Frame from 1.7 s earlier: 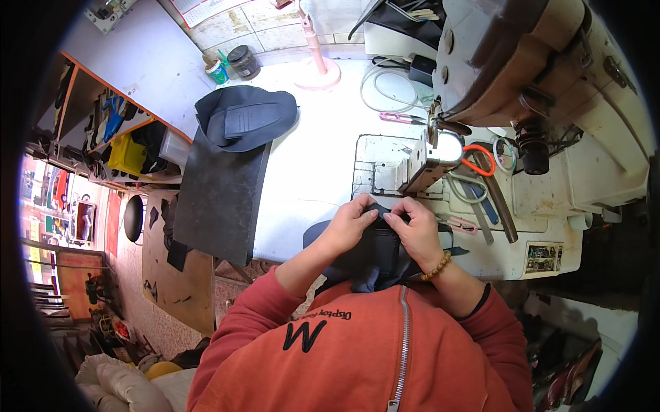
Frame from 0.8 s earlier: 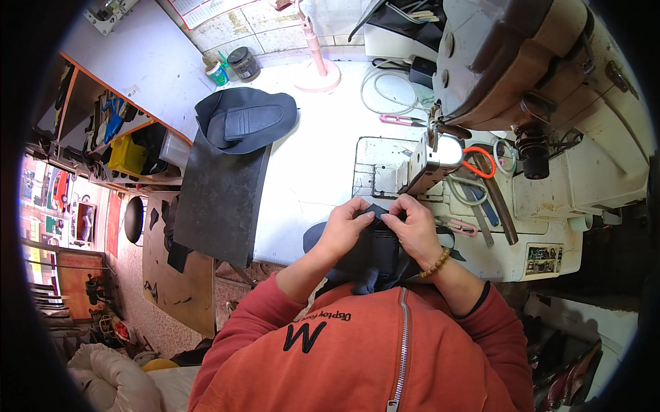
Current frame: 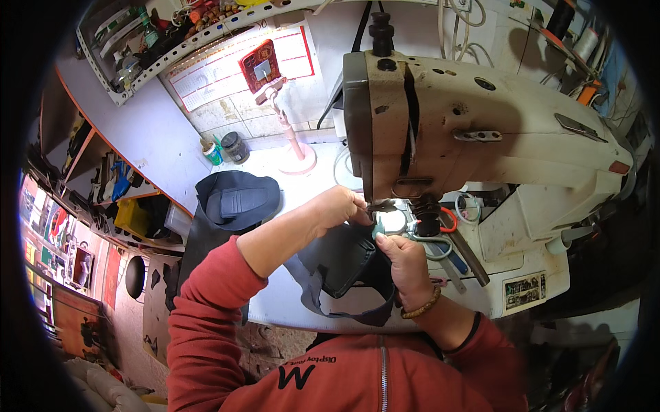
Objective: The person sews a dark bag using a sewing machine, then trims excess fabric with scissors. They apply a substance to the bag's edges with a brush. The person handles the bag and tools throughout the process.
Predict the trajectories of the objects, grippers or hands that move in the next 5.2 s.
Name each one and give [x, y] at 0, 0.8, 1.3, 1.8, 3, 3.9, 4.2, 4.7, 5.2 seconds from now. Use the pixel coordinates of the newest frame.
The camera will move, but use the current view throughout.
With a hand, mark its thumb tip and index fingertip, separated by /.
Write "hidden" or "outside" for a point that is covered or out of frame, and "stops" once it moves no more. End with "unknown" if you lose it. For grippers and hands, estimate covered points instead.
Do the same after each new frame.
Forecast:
left hand: [367, 220]/[371, 217] [372, 226]/[375, 227] [378, 232]/[369, 231] [370, 226]/[376, 224] [367, 228]/[370, 225] stops
right hand: [378, 234]/[371, 248] [383, 224]/[389, 216] [362, 272]/[360, 268] [363, 292]/[358, 283] [634, 184]/[632, 175] [591, 235]/[610, 230] [560, 243]/[576, 232] [545, 246]/[562, 235] [556, 239]/[573, 225]

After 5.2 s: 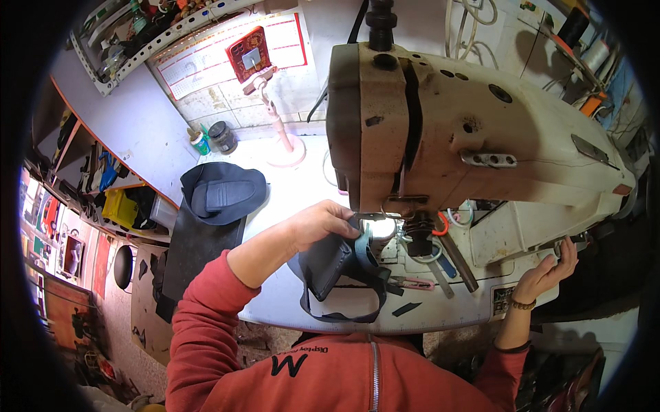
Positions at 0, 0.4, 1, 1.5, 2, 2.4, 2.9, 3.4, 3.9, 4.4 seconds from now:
left hand: [354, 232]/[358, 232] [354, 230]/[360, 229] [355, 229]/[362, 228] [354, 228]/[361, 228] [353, 229]/[361, 229] [355, 228]/[363, 226] [353, 220]/[363, 217] [354, 218]/[361, 215] [353, 212]/[357, 211] [354, 209]/[358, 209]
right hand: [551, 252]/[568, 240] [385, 258]/[375, 237] [372, 266]/[366, 248] [369, 260]/[362, 248] [367, 263]/[359, 257] [368, 262]/[360, 256] [372, 258]/[363, 252] [372, 258]/[366, 253] stops

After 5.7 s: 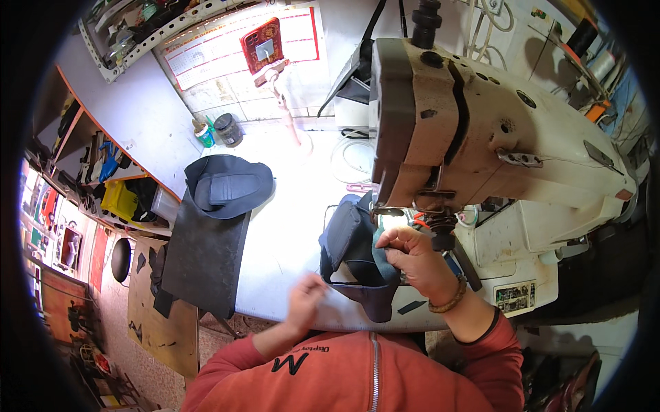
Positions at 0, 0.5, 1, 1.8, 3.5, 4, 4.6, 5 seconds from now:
dark leather bag piece with edge strip: [355, 250] [333, 254] [326, 270] [325, 276] [324, 272] stops
left hand: [328, 284]/[328, 284] [336, 256]/[334, 243] [351, 256]/[357, 250] [368, 254]/[375, 248] [373, 232]/[371, 229] stops
right hand: [383, 255]/[376, 250] [383, 258]/[377, 253] [381, 257]/[375, 254] [383, 262]/[379, 257] [376, 264]/[371, 261] stops

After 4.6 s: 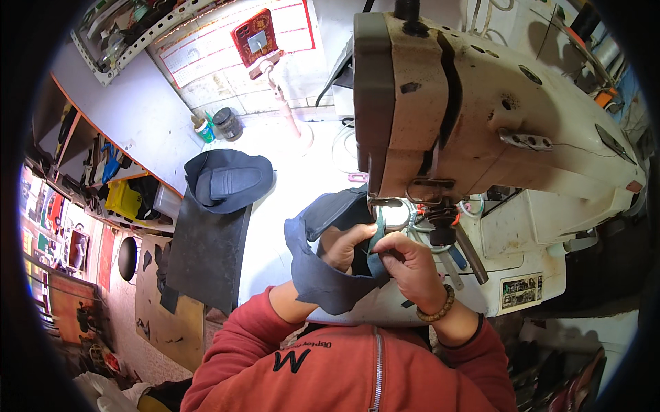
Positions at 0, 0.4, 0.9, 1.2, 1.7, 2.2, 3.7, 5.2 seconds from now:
dark leather bag piece with edge strip: [328, 264] [325, 262] [328, 262] [330, 258] [329, 256] [332, 257] [332, 246] [333, 243]
left hand: [369, 225]/[369, 218] [371, 229]/[369, 217] [368, 228]/[367, 218] [368, 224]/[366, 209] [368, 226]/[368, 212] [370, 235]/[374, 227] [379, 247]/[371, 223] [370, 243]/[369, 229]
right hand: [380, 256]/[373, 253] [381, 257]/[374, 255] [383, 252]/[375, 250] [383, 250]/[375, 246] [385, 252]/[377, 250] [386, 248]/[378, 245] [385, 247]/[380, 242] [381, 246]/[375, 238]

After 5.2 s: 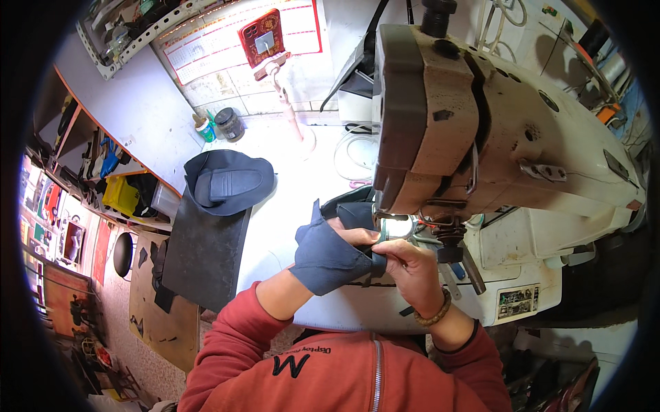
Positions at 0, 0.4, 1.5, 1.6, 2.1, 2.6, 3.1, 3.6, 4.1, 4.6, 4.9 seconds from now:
dark leather bag piece with edge strip: [334, 251] [334, 252] [332, 253] [332, 254] [331, 246] [326, 216] [338, 243] [335, 251] [333, 251] [333, 245] [331, 242]
left hand: [371, 253]/[371, 239] [377, 256]/[374, 240] [371, 238]/[371, 235] [370, 238]/[369, 236] [375, 240]/[366, 225] [381, 236]/[350, 177] [372, 247]/[359, 232] [381, 255]/[375, 241] [379, 245]/[378, 239] [374, 242]/[371, 230] [368, 252]/[366, 236]

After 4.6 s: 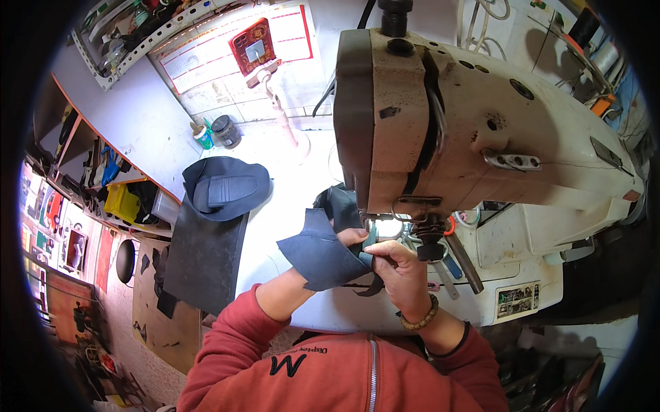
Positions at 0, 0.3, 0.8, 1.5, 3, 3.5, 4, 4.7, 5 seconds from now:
dark leather bag piece with edge strip: [326, 247] [324, 244] [326, 243] [328, 243] [316, 201] [314, 233] stops
left hand: [366, 243]/[363, 232] [362, 253]/[359, 238] [363, 251]/[357, 231] [371, 251]/[372, 247] [358, 199]/[352, 181] [357, 229]/[346, 219] [363, 234]/[355, 214] [354, 236]/[346, 220] [351, 237]/[346, 218]
right hand: [372, 260]/[365, 254] [371, 258]/[364, 252] [369, 253]/[364, 247] [377, 259]/[367, 251] [372, 246]/[368, 245] [373, 254]/[367, 251] [372, 264]/[365, 257] stops

